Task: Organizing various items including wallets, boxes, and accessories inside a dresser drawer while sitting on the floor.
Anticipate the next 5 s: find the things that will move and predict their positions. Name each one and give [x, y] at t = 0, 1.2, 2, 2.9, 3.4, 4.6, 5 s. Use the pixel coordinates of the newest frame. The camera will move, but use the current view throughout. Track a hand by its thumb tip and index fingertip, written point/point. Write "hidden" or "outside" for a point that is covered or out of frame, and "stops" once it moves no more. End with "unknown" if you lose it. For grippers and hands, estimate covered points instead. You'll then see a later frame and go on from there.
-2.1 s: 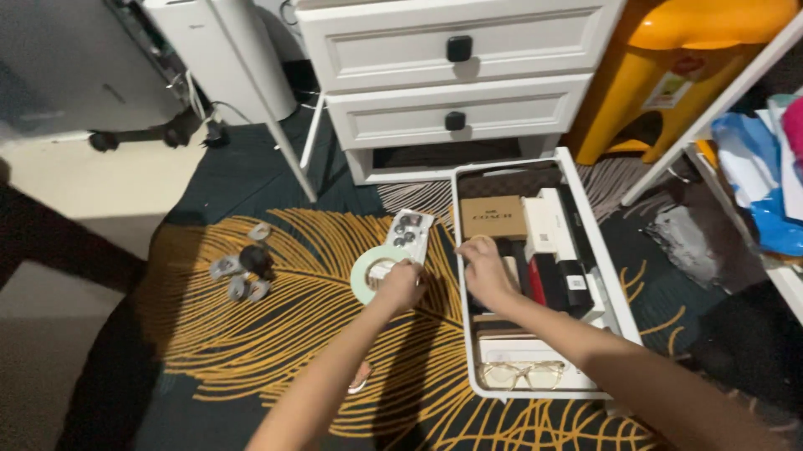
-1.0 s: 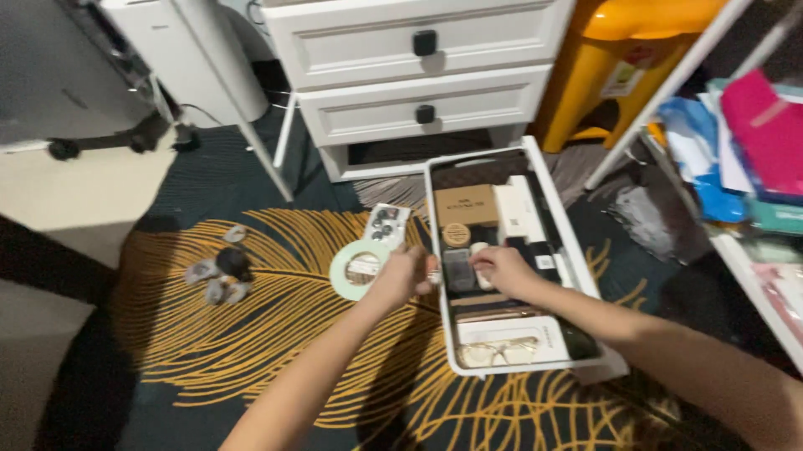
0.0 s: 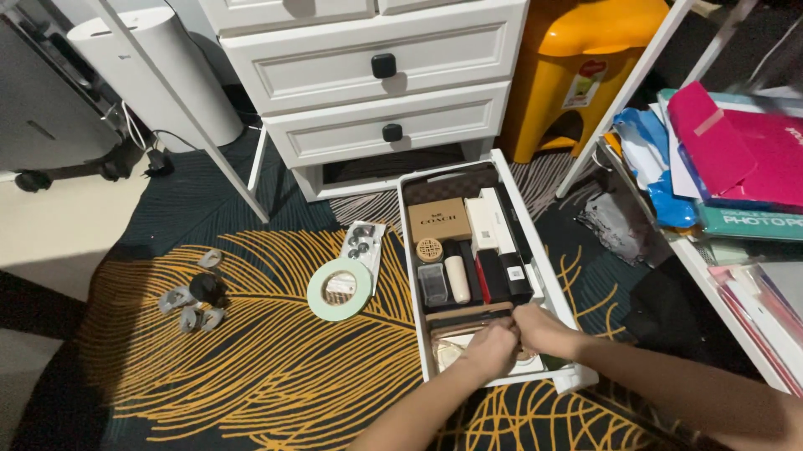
white drawer with boxes and wallets: [479, 268] [479, 268] [479, 268] [489, 279] [440, 266] [430, 240] [424, 232]
pale green tape roll: [339, 289] [333, 284] [276, 304] [292, 308] stops
white packet of dark round parts: [363, 243] [355, 236] [278, 248] stops
left hand: [512, 350]/[517, 337] [382, 274]/[379, 253] [322, 278]/[306, 261] [422, 297]/[407, 266] [387, 247]/[388, 224] [339, 288]/[321, 278] [328, 280]/[308, 263]
right hand: [521, 332]/[528, 339] [390, 263]/[377, 252] [338, 266]/[341, 265] [526, 222]/[522, 199] [504, 240]/[503, 224] [510, 179]/[522, 183] [517, 183]/[519, 189]

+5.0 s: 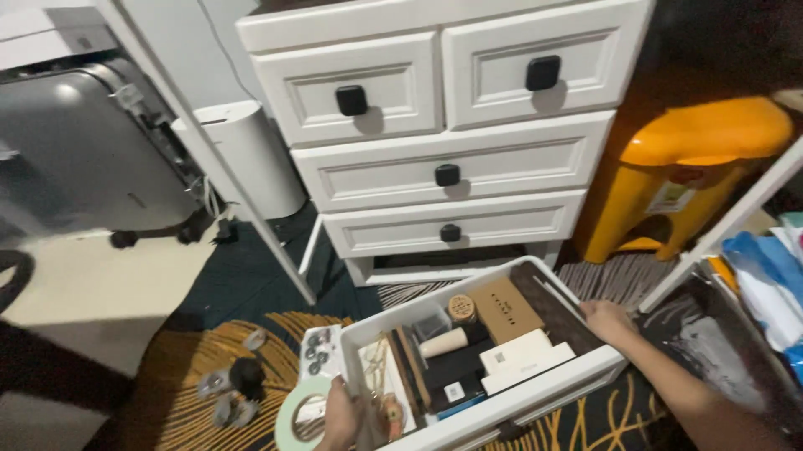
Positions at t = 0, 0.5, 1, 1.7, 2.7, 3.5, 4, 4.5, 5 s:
white drawer with boxes and wallets: [470, 357] [471, 338] [464, 321] [464, 320] [456, 310] [451, 283] [453, 280] [453, 280] hidden
white drawer with cables and ink boxes: [450, 228] [450, 228] [450, 228] [450, 228] [450, 228] [450, 228] [450, 228] [457, 241] [466, 267]
left hand: [359, 396]/[341, 374] [353, 340]/[348, 331] [353, 318]/[349, 299] [352, 316]/[348, 296] [349, 350]/[341, 323] [338, 270]/[342, 265] [398, 268]/[380, 249] [456, 271]/[451, 238] [462, 332]/[464, 295]
right hand: [580, 304]/[582, 309] [596, 310]/[596, 310] [585, 306]/[583, 303] [576, 287]/[576, 284] [576, 340]/[578, 295] [551, 277]/[584, 232] [532, 259]/[562, 241] [465, 266]/[460, 242] [473, 312]/[475, 296]

